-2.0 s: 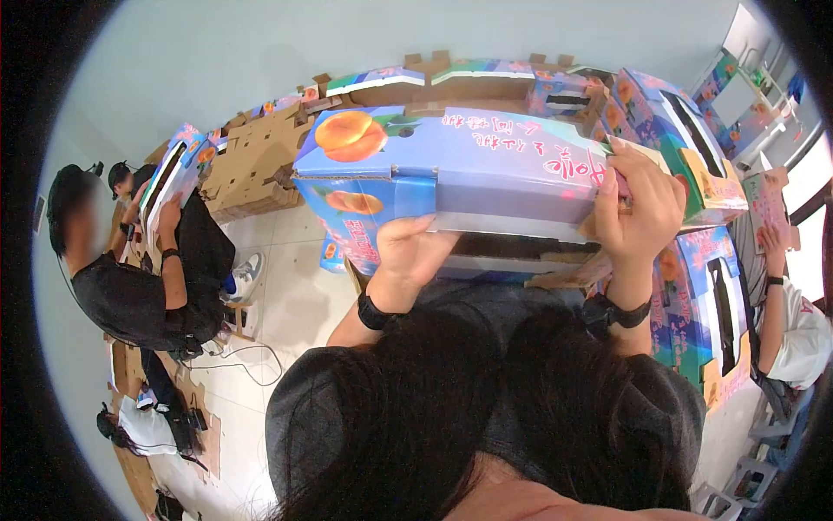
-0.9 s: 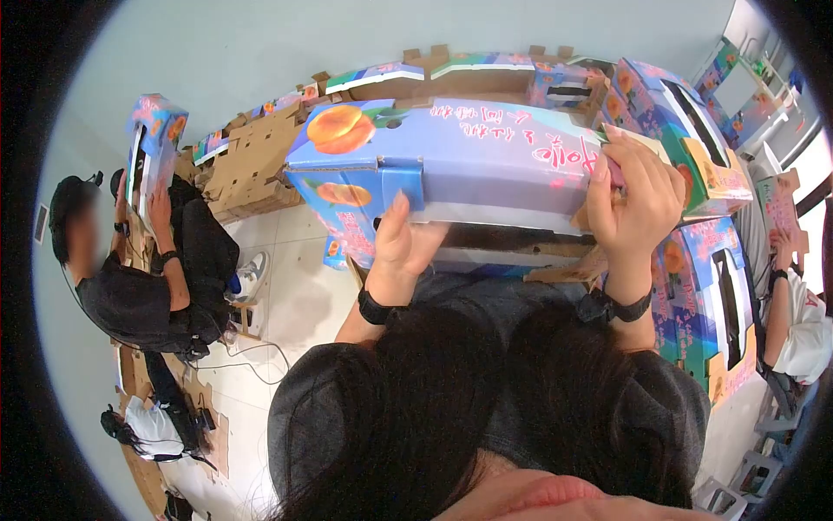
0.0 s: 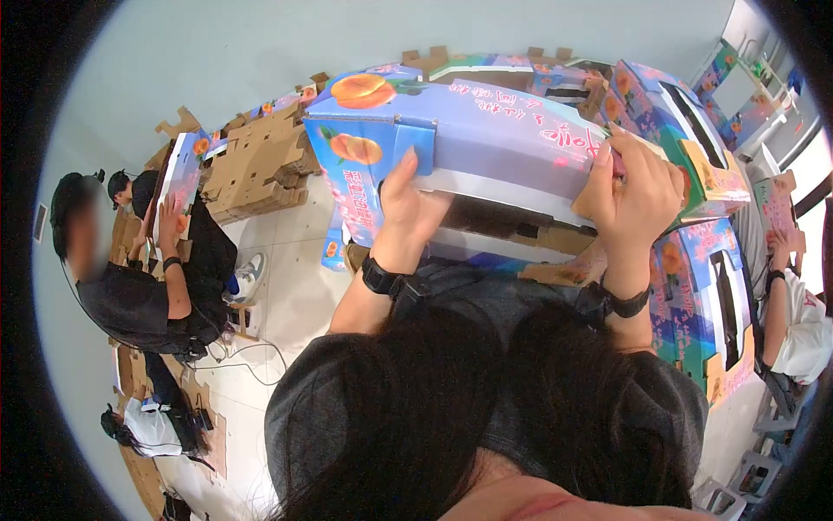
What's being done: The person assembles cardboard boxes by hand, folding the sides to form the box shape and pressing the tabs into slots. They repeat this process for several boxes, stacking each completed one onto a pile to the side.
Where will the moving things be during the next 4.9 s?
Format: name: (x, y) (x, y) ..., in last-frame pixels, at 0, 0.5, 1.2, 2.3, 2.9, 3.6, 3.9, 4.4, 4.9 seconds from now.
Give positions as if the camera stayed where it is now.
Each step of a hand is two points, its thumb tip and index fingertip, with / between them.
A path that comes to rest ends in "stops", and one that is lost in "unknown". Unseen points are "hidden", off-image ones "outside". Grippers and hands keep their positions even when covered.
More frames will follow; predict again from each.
colorful peach-print cardboard box: (484, 169) (481, 174) (483, 178) (484, 174) (488, 163) (485, 141) (483, 144) stops
left hand: (405, 152)/(426, 115) (399, 163)/(423, 123) (426, 177)/(482, 179) (485, 212)/(478, 211) (482, 191)/(472, 195) (483, 147)/(471, 154) (482, 150)/(470, 158) (479, 155)/(467, 164) (479, 162)/(470, 168)
right hand: (598, 149)/(613, 145) (597, 157)/(612, 150) (595, 128)/(606, 128) (591, 101)/(602, 122) (594, 142)/(602, 137) (512, 224)/(513, 153) (518, 222)/(511, 155) (520, 218)/(510, 157) (525, 223)/(513, 162)

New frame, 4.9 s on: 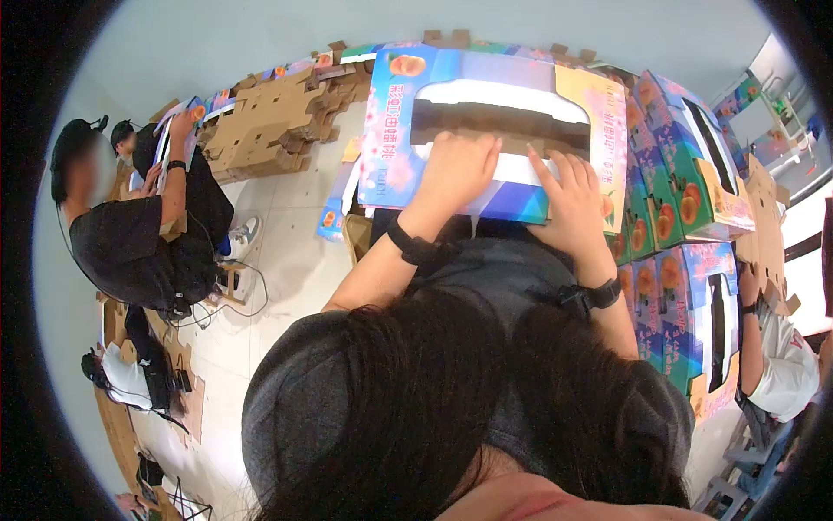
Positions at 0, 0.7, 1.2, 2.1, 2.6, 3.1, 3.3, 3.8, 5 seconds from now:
colorful peach-print cardboard box: (497, 130) (498, 132) (499, 132) (499, 132) (499, 132) (496, 131) (494, 130) (492, 144) (484, 156)
left hand: (497, 146)/(486, 152) (499, 146)/(485, 156) (501, 147)/(485, 156) (499, 147)/(484, 154) (498, 149)/(483, 156) (500, 213)/(491, 144) (492, 219)/(476, 134) (358, 177)/(356, 159) (372, 200)/(287, 104)
right hand: (535, 214)/(532, 151) (535, 214)/(533, 153) (535, 214)/(533, 153) (534, 215)/(532, 153) (533, 214)/(531, 152) (534, 214)/(531, 149) (531, 216)/(530, 150) (582, 185)/(598, 155) (638, 205)/(647, 178)

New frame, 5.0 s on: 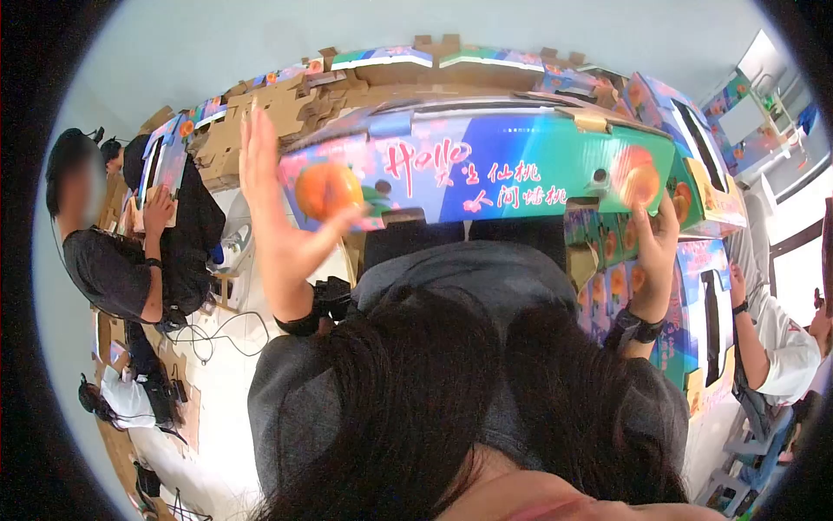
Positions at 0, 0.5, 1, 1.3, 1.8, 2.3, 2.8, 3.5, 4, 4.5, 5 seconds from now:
colorful peach-print cardboard box: (479, 163) (444, 164) (441, 163) (442, 166) (471, 160) (492, 151) (483, 192) (495, 196) (498, 206) (498, 209) (501, 213)
left hand: (370, 209)/(285, 113) (415, 251)/(446, 176) (378, 237)/(352, 163) (292, 203)/(304, 241) (226, 222)/(312, 195) (294, 188)/(318, 179) (322, 223)/(324, 188) (401, 265)/(322, 140) (420, 242)/(406, 115) (413, 238)/(413, 146) (423, 242)/(416, 148)
right hand: (630, 206)/(638, 179) (572, 219)/(590, 177) (552, 238)/(592, 151) (559, 262)/(581, 191) (607, 243)/(627, 191) (623, 235)/(655, 194) (602, 242)/(637, 151) (595, 240)/(618, 156) (596, 243)/(617, 163) (594, 243)/(646, 156) (605, 244)/(640, 160)

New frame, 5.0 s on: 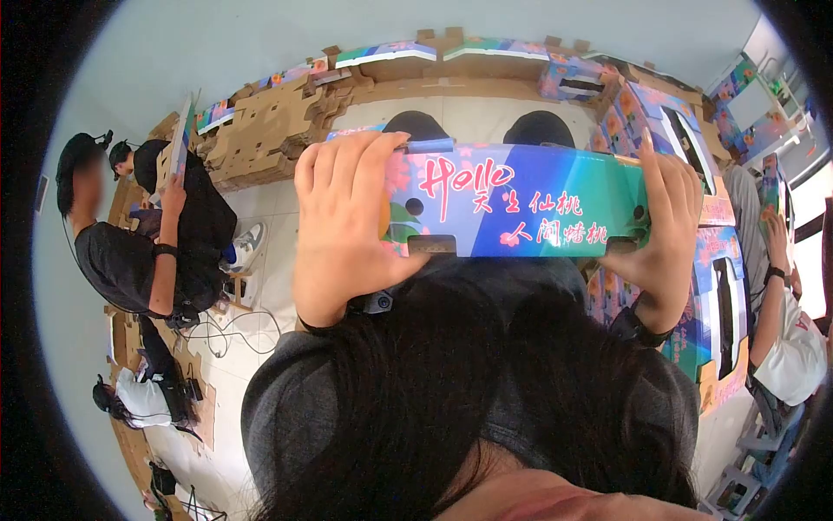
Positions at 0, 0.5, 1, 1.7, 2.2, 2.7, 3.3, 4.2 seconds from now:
colorful peach-print cardboard box: (497, 199) (490, 108) (510, 136) (507, 145) (537, 129) (694, 110) (693, 128) (695, 132)
left hand: (420, 232)/(406, 137) (440, 210)/(394, 110) (393, 179)/(349, 125) (415, 217)/(374, 158) (381, 194)/(378, 198) (372, 189)/(367, 200) (378, 192)/(370, 203) (346, 197)/(349, 196)
right hand: (610, 229)/(639, 140) (583, 161)/(593, 120) (560, 232)/(593, 181) (522, 223)/(525, 145) (536, 218)/(558, 151) (666, 108)/(698, 95) (671, 123)/(698, 121) (549, 138)/(566, 120)

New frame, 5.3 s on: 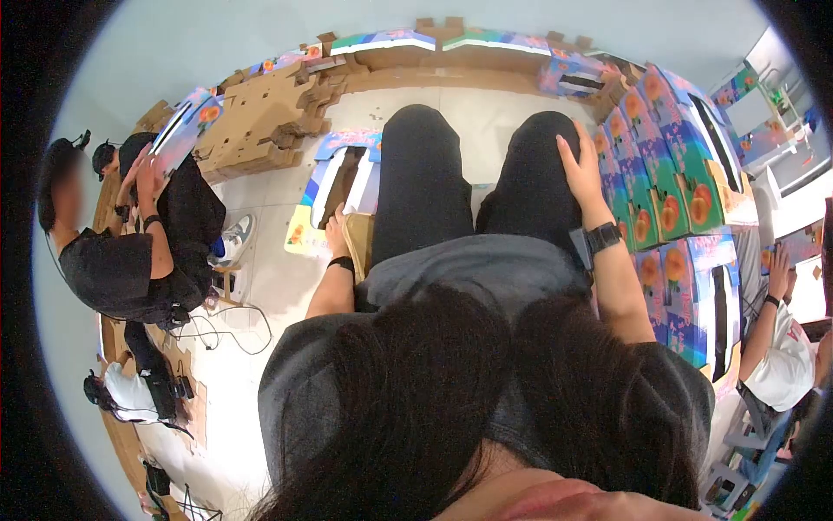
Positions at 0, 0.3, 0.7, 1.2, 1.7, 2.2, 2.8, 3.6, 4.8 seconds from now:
colorful peach-print cardboard box: (336, 189) (316, 157) (242, 87) (503, 73) (530, 148) (512, 136) (519, 154) (531, 161) (517, 193)
left hand: (353, 218)/(341, 202) (340, 198)/(312, 191) (299, 158)/(249, 150) (426, 213)/(389, 169) (457, 232)/(449, 184) (523, 259)/(519, 200) (542, 237)/(526, 175) (523, 197)/(538, 161) (459, 207)/(484, 160)
right hand: (559, 140)/(576, 121) (560, 139)/(578, 123) (560, 145)/(580, 128) (677, 171)/(682, 166) (570, 180)/(587, 152) (545, 162)/(566, 144) (564, 171)/(606, 124) (673, 117)/(661, 118) (686, 226)/(672, 194)

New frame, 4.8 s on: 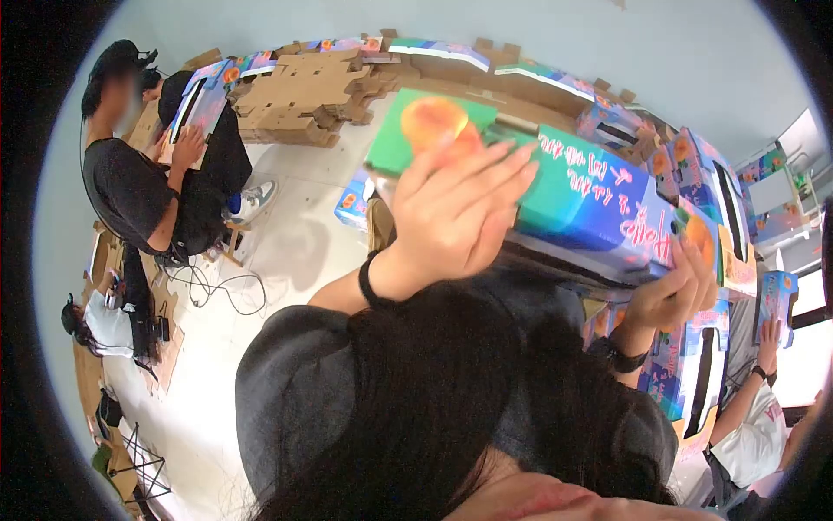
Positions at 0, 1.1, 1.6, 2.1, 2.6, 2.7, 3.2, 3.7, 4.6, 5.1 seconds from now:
colorful peach-print cardboard box: (547, 202) (543, 155) (551, 187) (553, 192) (553, 198) (548, 196) (550, 171) stops
left hand: (501, 195)/(527, 165) (528, 184)/(524, 162) (520, 234)/(520, 212) (515, 245)/(520, 223) (514, 248)/(522, 226) (515, 247)/(523, 224) (513, 212)/(507, 192) (523, 190)/(508, 175) (520, 203)/(509, 185) (520, 206)/(508, 189)
right hand: (685, 264)/(677, 236) (582, 182)/(591, 173) (583, 236)/(589, 229) (631, 206)/(677, 169) (626, 250)/(641, 236) (598, 250)/(610, 238) (559, 282)/(568, 210) (553, 256)/(566, 186) (535, 254)/(539, 184) (555, 203)/(571, 160)

